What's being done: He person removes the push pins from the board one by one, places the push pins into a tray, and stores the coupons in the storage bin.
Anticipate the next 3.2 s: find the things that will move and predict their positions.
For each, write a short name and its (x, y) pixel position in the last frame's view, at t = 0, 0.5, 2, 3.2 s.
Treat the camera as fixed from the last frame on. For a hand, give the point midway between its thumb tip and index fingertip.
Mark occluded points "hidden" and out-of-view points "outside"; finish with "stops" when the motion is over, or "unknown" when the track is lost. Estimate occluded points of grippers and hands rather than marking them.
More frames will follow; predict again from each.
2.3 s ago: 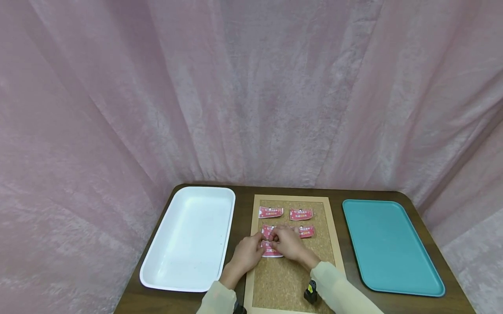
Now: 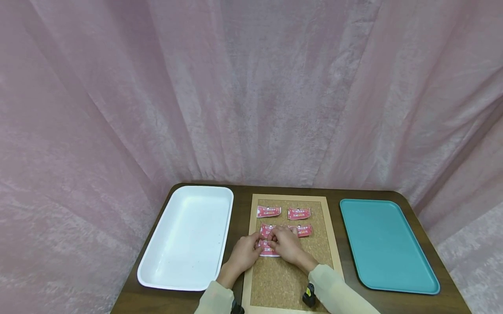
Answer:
pink coupon: (269, 249) (269, 249) (266, 242) (249, 233)
small push pin: (269, 242) (269, 242) (280, 235) (299, 234)
left hand: (261, 243) (261, 243) (257, 236) (240, 230)
right hand: (266, 241) (266, 242) (276, 235) (297, 235)

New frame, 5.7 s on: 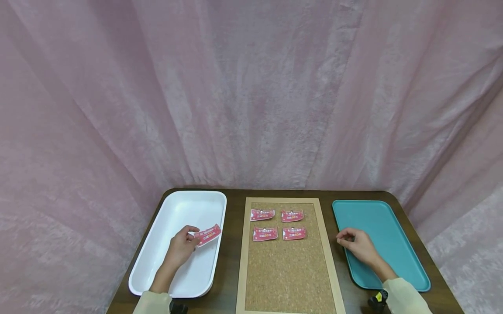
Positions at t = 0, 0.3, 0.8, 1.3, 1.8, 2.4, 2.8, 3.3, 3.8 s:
pink coupon: (208, 235) (206, 239) (206, 243) (207, 245) stops
small push pin: (337, 239) (342, 240) (347, 243) (348, 244) (349, 244) hidden hidden hidden hidden
left hand: (197, 234) (195, 237) (196, 242) (197, 243) (196, 243) (201, 229) (213, 223) (225, 220) (233, 220)
right hand: (334, 238) (339, 239) (344, 243) (346, 244) (346, 241) (333, 232) (317, 227) (307, 224) (299, 224)

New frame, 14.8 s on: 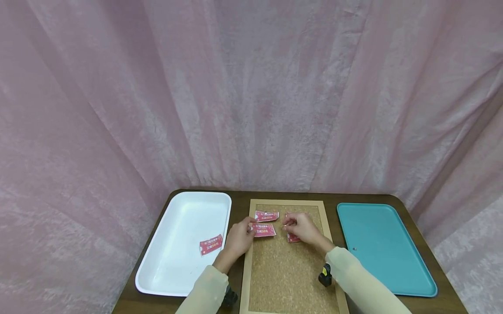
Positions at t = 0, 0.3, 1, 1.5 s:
pink coupon: (263, 230) (260, 226) (251, 222) (245, 221)
small push pin: (284, 226) (287, 225) (293, 225) (298, 225)
left hand: (254, 224) (250, 221) (242, 218) (236, 217)
right hand: (281, 226) (285, 225) (292, 225) (295, 225)

